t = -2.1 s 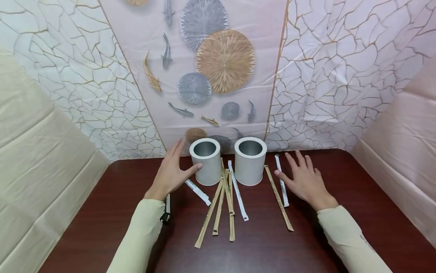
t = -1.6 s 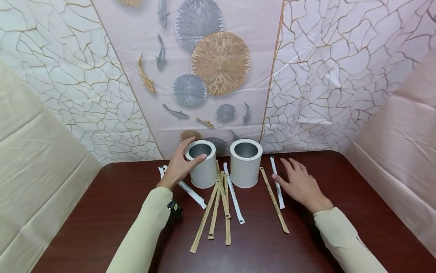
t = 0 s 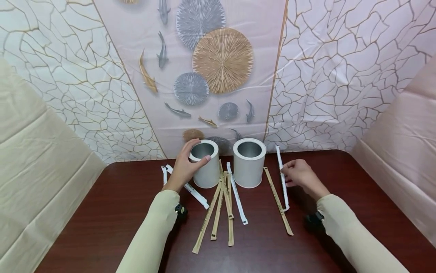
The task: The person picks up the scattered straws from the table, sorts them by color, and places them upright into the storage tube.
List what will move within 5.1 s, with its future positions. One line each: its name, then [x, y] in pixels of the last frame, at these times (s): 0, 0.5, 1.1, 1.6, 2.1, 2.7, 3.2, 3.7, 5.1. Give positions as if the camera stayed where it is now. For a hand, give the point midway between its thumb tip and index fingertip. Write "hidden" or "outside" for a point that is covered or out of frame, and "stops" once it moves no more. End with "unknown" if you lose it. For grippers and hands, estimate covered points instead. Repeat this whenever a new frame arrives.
white paper-wrapped straw: [282, 178] [278, 156] [240, 120] [207, 133] [189, 150] stops
white paper-wrapped straw: [236, 193] [236, 193] [236, 193] [236, 193] [236, 193] [236, 193] [236, 193] [237, 192] [203, 122]
right hand: [285, 170] [281, 148] [244, 116] [211, 125] [205, 145] [242, 178] [242, 194] [243, 195] [207, 131]

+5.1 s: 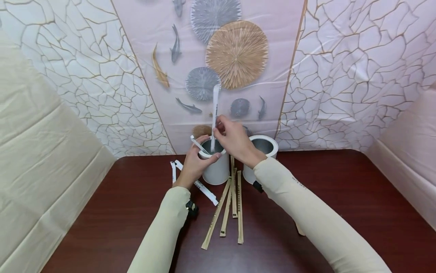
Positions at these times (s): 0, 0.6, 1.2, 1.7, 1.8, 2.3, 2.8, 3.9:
white paper-wrapped straw: [215, 118] [204, 141] stops
brown paper-wrapped straw: [217, 213] [217, 213] [217, 213] [217, 213] [217, 213] [217, 213] [217, 213] [223, 154]
left hand: [220, 145] [220, 145] [219, 145] [219, 146] [219, 145] [206, 141] [214, 193] [228, 164]
right hand: [218, 128] [225, 133] [265, 133] [264, 142] [263, 142] [260, 144] stops

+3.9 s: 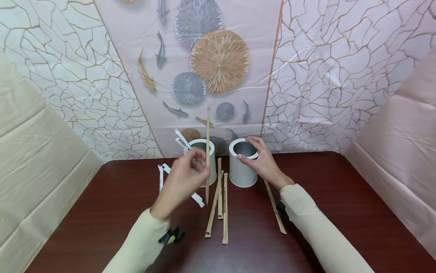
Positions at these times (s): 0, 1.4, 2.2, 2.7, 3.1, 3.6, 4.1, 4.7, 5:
brown paper-wrapped straw: [208, 155] [245, 135] stops
brown paper-wrapped straw: [220, 189] [220, 189] [220, 188] [217, 188] [216, 141] [247, 111] [254, 140] stops
left hand: [212, 165] [224, 167] [224, 191] [219, 192] [220, 145] [248, 122] [234, 139] [221, 184] [223, 196]

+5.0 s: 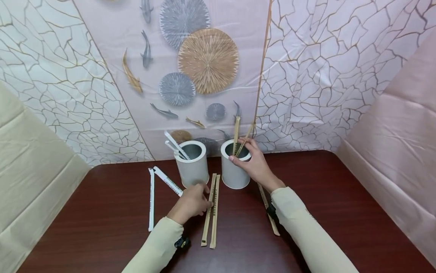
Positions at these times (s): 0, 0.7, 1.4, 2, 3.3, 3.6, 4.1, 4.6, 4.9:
brown paper-wrapped straw: [209, 209] [207, 197] [217, 112] [223, 147] stops
brown paper-wrapped straw: [215, 211] [215, 211] [215, 211] [215, 211] [213, 210] [212, 177] [225, 121] [234, 138] [234, 138]
left hand: [215, 199] [214, 188] [225, 116] [226, 153] [220, 205] [218, 172] [232, 125] [232, 142] [212, 141]

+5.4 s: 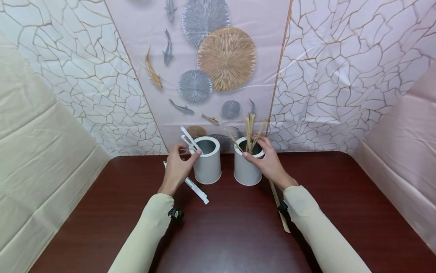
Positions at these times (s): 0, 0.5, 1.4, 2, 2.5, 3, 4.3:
white paper-wrapped straw: [169, 189] [169, 189] [169, 189] [169, 189] [170, 191] [166, 181] [206, 138]
left hand: [198, 149] [204, 148] [200, 148] [176, 165] [175, 186] [172, 174] [208, 135]
right hand: [250, 146] [260, 139] [211, 138] [203, 145] stops

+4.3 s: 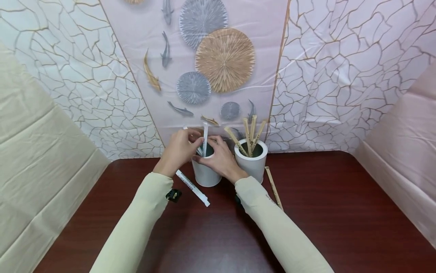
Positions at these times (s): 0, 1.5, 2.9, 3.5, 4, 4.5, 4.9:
white paper-wrapped straw: [189, 184] [177, 191] [213, 142] stops
white paper-wrapped straw: [190, 183] [190, 183] [190, 183] [190, 183] [189, 182] [175, 158] [171, 113]
left hand: [207, 137] [179, 180] [208, 142] [186, 163] [191, 173] [179, 146] [180, 112]

